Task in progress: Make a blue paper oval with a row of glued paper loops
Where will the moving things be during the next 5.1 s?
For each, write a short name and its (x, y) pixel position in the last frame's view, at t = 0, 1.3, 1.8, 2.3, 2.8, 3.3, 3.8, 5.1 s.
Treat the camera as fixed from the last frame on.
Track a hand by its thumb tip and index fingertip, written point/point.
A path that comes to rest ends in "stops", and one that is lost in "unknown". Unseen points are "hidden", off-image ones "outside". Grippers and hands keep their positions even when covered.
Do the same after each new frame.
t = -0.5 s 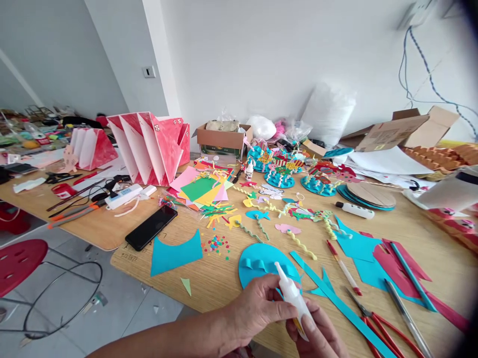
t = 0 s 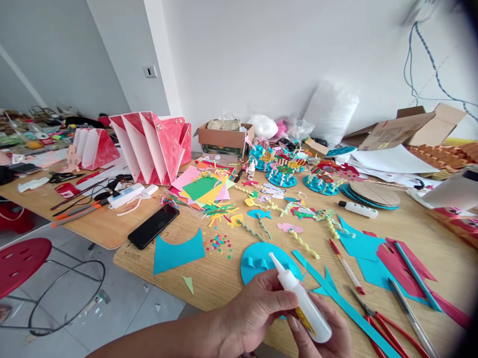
white glue bottle: (302, 303) (361, 311) (348, 302) (346, 296) (326, 279) (325, 270) (314, 283) (460, 344)
left hand: (303, 302)/(299, 288) (252, 314)/(258, 311) (256, 324)/(264, 312) (261, 329)/(270, 312) (248, 299)/(254, 302) (241, 307)/(248, 313) (253, 309)/(260, 308) (253, 301)/(262, 306)

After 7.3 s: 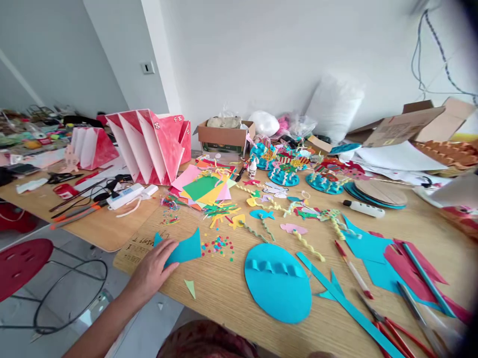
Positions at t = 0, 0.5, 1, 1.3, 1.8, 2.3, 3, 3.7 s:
left hand: (175, 260)/(179, 246) (180, 266)/(186, 251) (172, 261)/(176, 248) (169, 257)/(173, 245) (174, 259)/(180, 247) (196, 257)/(213, 244) (194, 250)/(213, 235) (223, 275)/(233, 262)

